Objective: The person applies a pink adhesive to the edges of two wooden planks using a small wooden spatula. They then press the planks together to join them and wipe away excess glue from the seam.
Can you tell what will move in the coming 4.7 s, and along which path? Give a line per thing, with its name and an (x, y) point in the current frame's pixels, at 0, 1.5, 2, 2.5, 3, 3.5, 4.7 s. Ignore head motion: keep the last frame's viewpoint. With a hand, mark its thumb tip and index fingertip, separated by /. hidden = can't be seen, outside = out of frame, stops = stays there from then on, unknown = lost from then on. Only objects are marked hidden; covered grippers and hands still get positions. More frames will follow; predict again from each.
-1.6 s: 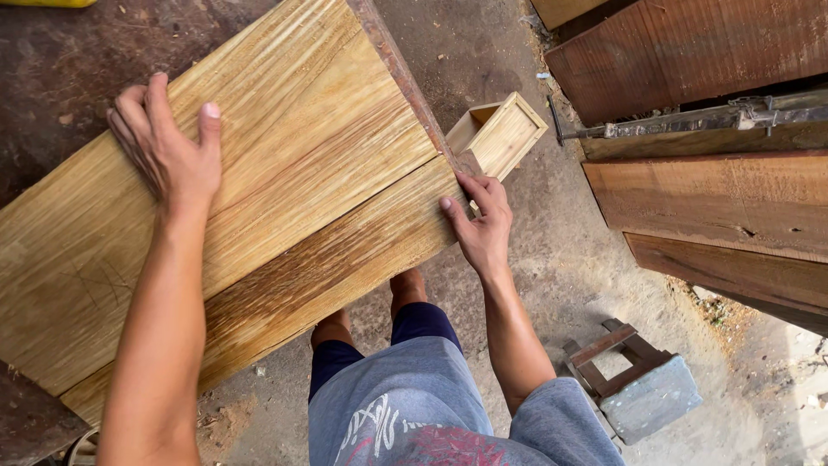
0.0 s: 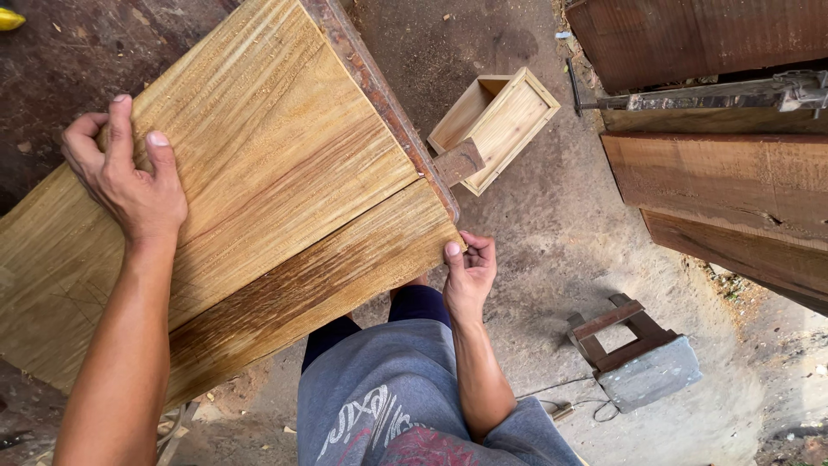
wide light wooden plank: (201, 188) hidden hidden hidden (194, 217) (145, 231) (120, 248)
narrow streaked wooden plank: (265, 304) (247, 317) (249, 316) (227, 326) (279, 303) (245, 313) (199, 361)
right hand: (452, 244)/(463, 237) (396, 182)/(404, 177) (435, 235)/(445, 229) (370, 307)/(393, 270) (342, 312)/(342, 286) (284, 347)/(277, 320) (268, 350)/(265, 315)

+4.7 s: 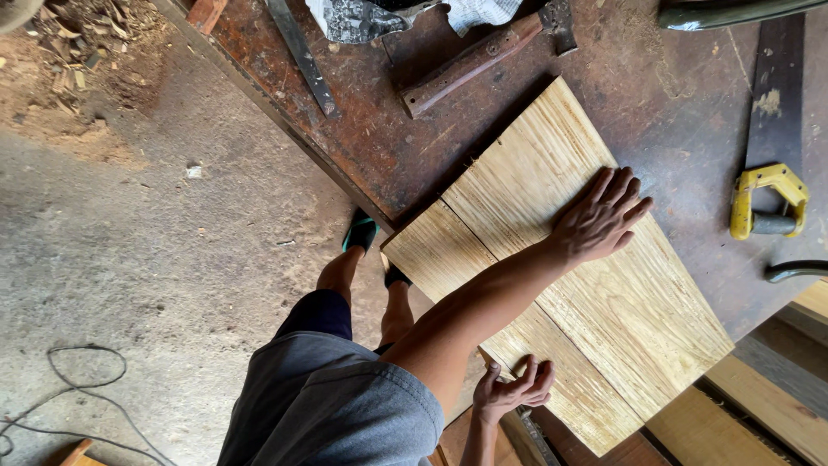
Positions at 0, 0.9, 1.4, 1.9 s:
narrow streaked wooden plank: (511, 330) (509, 335) (497, 343) (501, 350)
left hand: (633, 236)/(647, 194) (628, 247)/(642, 210) unknown
right hand: (496, 361)/(535, 358) (485, 360)/(523, 361) (474, 361)/(514, 361) (498, 394)/(533, 395)

